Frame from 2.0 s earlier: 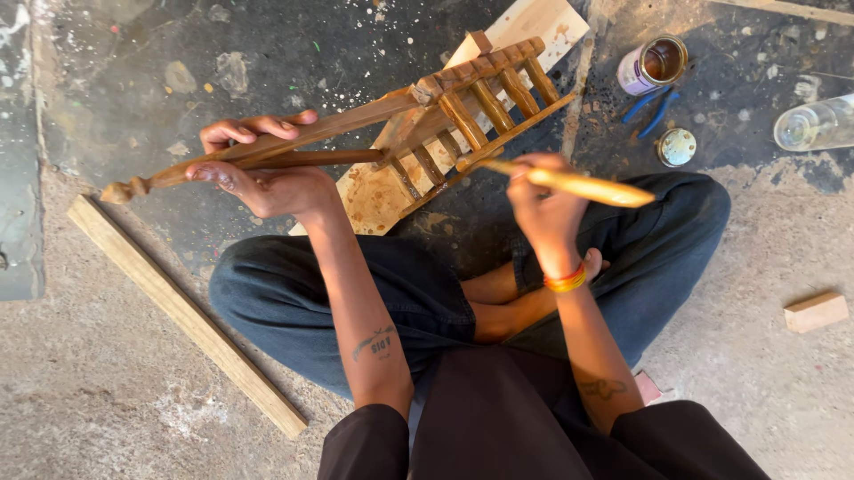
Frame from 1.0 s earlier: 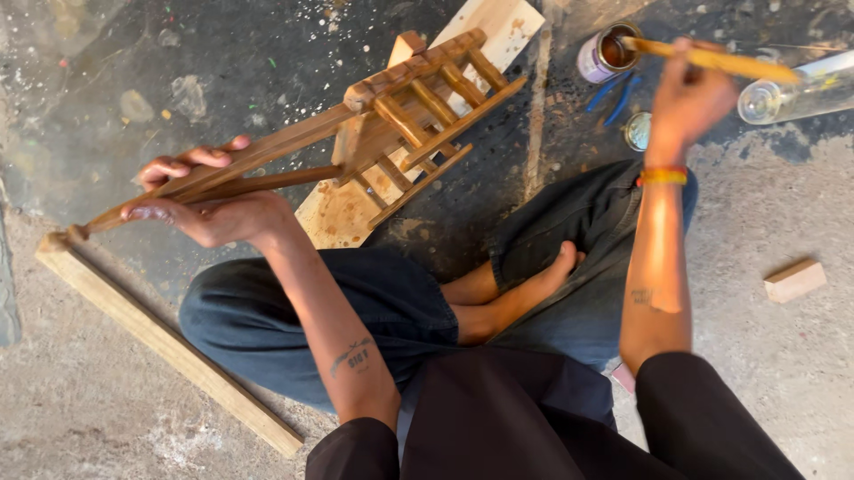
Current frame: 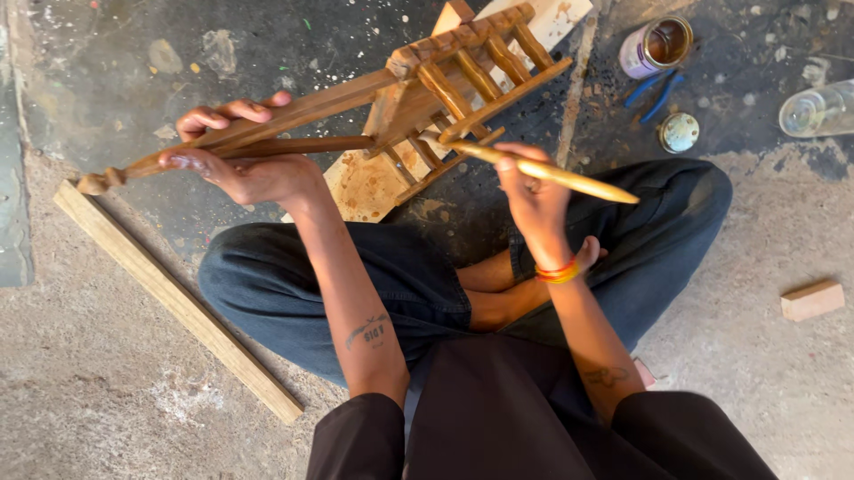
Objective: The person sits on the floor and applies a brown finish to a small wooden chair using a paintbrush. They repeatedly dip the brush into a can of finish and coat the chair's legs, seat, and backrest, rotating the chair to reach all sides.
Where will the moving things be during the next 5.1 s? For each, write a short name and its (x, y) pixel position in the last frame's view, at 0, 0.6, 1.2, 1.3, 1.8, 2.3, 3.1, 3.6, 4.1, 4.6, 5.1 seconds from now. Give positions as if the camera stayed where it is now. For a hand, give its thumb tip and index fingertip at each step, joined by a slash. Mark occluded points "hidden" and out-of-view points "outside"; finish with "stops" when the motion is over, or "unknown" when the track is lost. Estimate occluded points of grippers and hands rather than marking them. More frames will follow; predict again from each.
small wooden chair-like model with railings: (398, 104) (463, 93) (483, 41) (490, 29) (498, 26) (467, 65) (372, 78) (387, 74) (406, 86) (404, 86) (415, 106)
wooden-handled paintbrush: (540, 171) (587, 132) (558, 160) (582, 141) (600, 122) (604, 136) (586, 165) (604, 156) (572, 153) (679, 111) (553, 179)
left hand: (175, 166)/(216, 124) (259, 155)/(294, 113) (289, 87)/(321, 53) (296, 74)/(328, 42) (305, 72)/(338, 39) (271, 116)/(301, 78) (175, 151)/(216, 121) (221, 149)/(249, 105) (230, 156)/(263, 125) (226, 157)/(261, 122) (215, 158)/(256, 125)
right hand: (502, 163)/(501, 148) (562, 125)/(555, 129) (520, 136)/(533, 129) (536, 120)/(544, 108) (560, 106)/(559, 99) (555, 122)/(554, 114) (579, 157)/(563, 157) (588, 156)/(580, 144) (539, 128)/(551, 123) (639, 87)/(641, 86) (509, 178)/(514, 170)

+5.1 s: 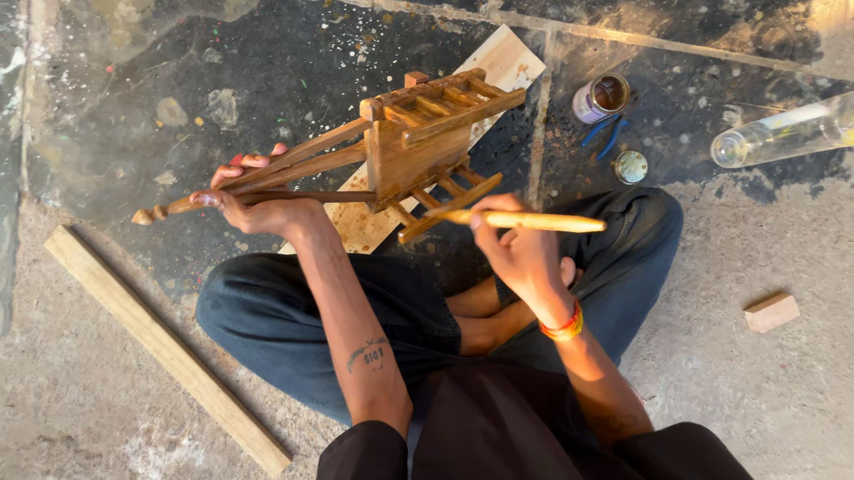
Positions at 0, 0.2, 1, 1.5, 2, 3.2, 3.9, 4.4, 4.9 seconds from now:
small wooden chair-like model with railings: (390, 157) (391, 159) (383, 162) (367, 135) (353, 154) (353, 157) (352, 153) (357, 154) (374, 152)
wooden-handled paintbrush: (520, 220) (576, 159) (585, 136) (687, 151) (551, 152) (493, 204) (451, 227) (425, 250) (521, 245)
left hand: (193, 205)/(235, 175) (193, 206)/(237, 178) (186, 210)/(229, 182) (225, 229)/(255, 203) (203, 242)/(233, 214) (204, 234)/(231, 210) (202, 237)/(230, 210) (207, 234)/(234, 206) (218, 236)/(249, 208)
right hand: (480, 220)/(483, 212) (535, 159)/(535, 154) (556, 144)/(552, 145) (666, 133)/(657, 132) (519, 152)/(521, 140) (467, 197)/(470, 187) (421, 219)/(425, 208) (405, 243)/(408, 233) (453, 237)/(463, 229)

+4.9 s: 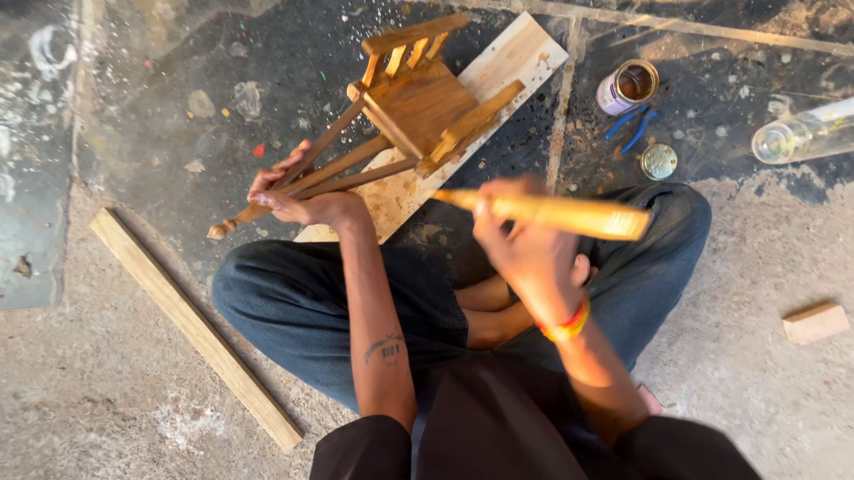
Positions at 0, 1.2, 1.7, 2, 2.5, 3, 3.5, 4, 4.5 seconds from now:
small wooden chair-like model with railings: (400, 125) (404, 126) (408, 114) (412, 103) (387, 128) (412, 153) (404, 153) stops
wooden-handled paintbrush: (544, 212) (496, 240) (474, 253) (547, 217) (735, 129) (692, 88) (734, 85) (761, 113) (642, 177)
left hand: (251, 204)/(280, 179) (287, 186)/(315, 175) (296, 179)/(319, 119) (302, 144)/(326, 110) (183, 226)/(247, 213) (211, 225)/(263, 224) (227, 228)/(269, 221) stops
right hand: (475, 204)/(485, 196) (466, 217)/(467, 206) (459, 224)/(462, 198) (518, 188)/(527, 172) (709, 107)/(708, 106) (660, 86)/(672, 91) (701, 70)/(697, 72) (736, 98)/(727, 99) (612, 158)/(618, 143)

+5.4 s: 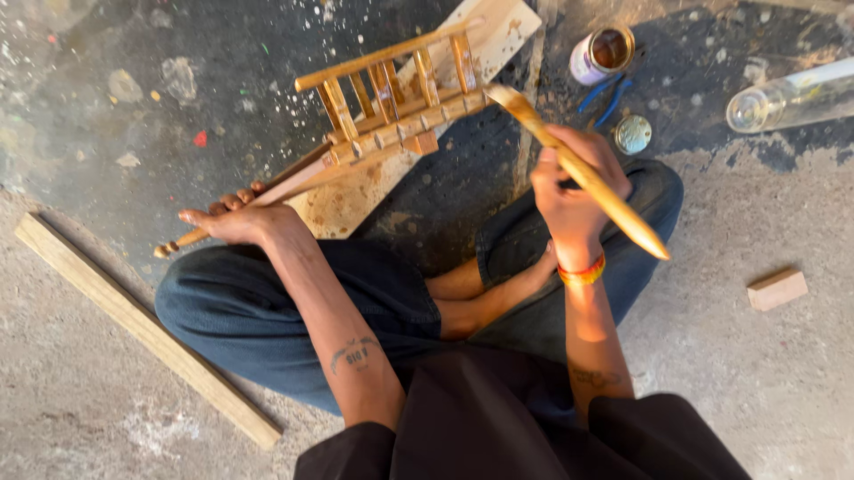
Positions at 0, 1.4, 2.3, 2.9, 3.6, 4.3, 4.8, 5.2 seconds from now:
wooden-handled paintbrush: (576, 169) (561, 188) (540, 180) (589, 95) (541, 153) (713, 37) (769, 81) (522, 189)
left hand: (177, 223)/(220, 215) (182, 221)/(226, 215) (182, 222)/(227, 214) (185, 218)/(231, 214) (188, 218)/(233, 213) (184, 221)/(229, 215) (186, 220)/(230, 214) (195, 218)/(238, 210)
right hand: (548, 147)/(555, 127) (515, 163)/(518, 145) (500, 170)/(491, 151) (502, 107)/(495, 102) (466, 147)/(462, 135) (682, 16)/(687, 26) (745, 49)/(718, 66) (473, 184)/(472, 167)

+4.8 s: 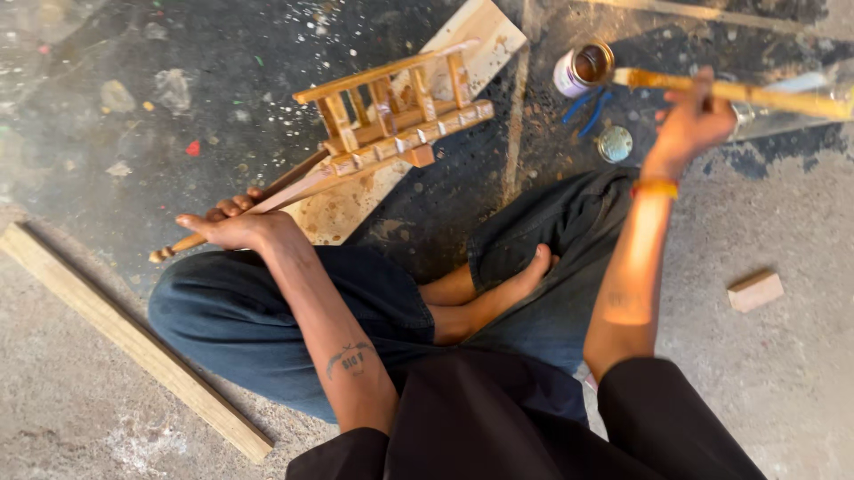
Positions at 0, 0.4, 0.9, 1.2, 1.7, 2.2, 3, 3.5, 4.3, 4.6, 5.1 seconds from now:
wooden-handled paintbrush: (734, 92) (506, 191) (454, 234) (489, 228) (478, 219) (515, 184) (472, 278) (580, 205) (720, 94) (643, 127) (597, 93)
left hand: (174, 228)/(219, 222) (184, 226)/(227, 218) (186, 225)/(231, 217) (188, 223)/(233, 217) (188, 221)/(233, 211) (184, 221)/(231, 216) (183, 220)/(231, 216) (177, 222)/(227, 221) (170, 226)/(217, 224) (174, 221)/(220, 222) (175, 217)/(221, 216)
right hand: (711, 62)/(687, 78) (460, 187)/(458, 170) (417, 209)/(411, 194) (441, 201)/(437, 186) (428, 202)/(422, 184) (473, 177)/(473, 158) (420, 241)/(431, 229) (526, 181)/(525, 181) (713, 64)/(689, 80) (623, 125)/(620, 114) (546, 115)/(547, 100)

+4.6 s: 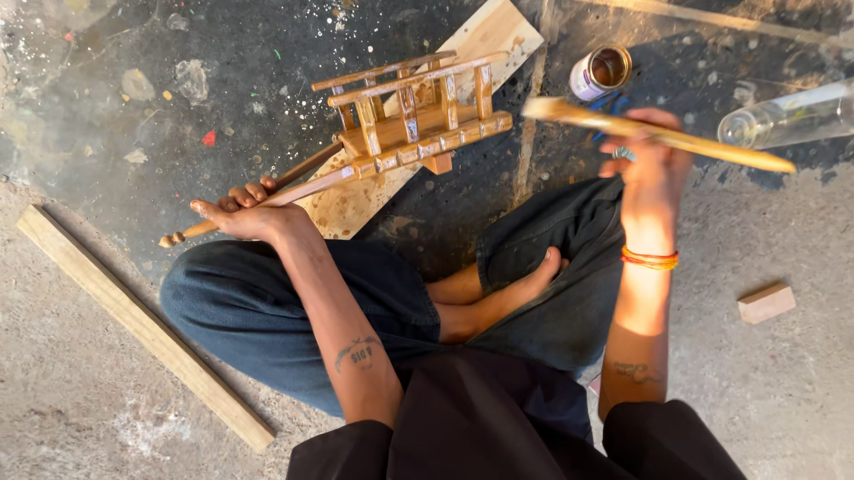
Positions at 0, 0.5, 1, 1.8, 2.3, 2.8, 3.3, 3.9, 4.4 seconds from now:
wooden-handled paintbrush: (659, 135) (614, 99) (600, 139) (518, 228) (531, 240) (524, 220) (547, 212) (671, 85) (655, 137)
right hand: (639, 132)/(636, 121) (562, 119)/(564, 105) (583, 139)/(584, 128) (499, 210)/(513, 204) (511, 210)/(523, 206) (511, 206)/(518, 194) (535, 195)/(542, 183) (654, 56)/(654, 63) (642, 112)/(649, 103)

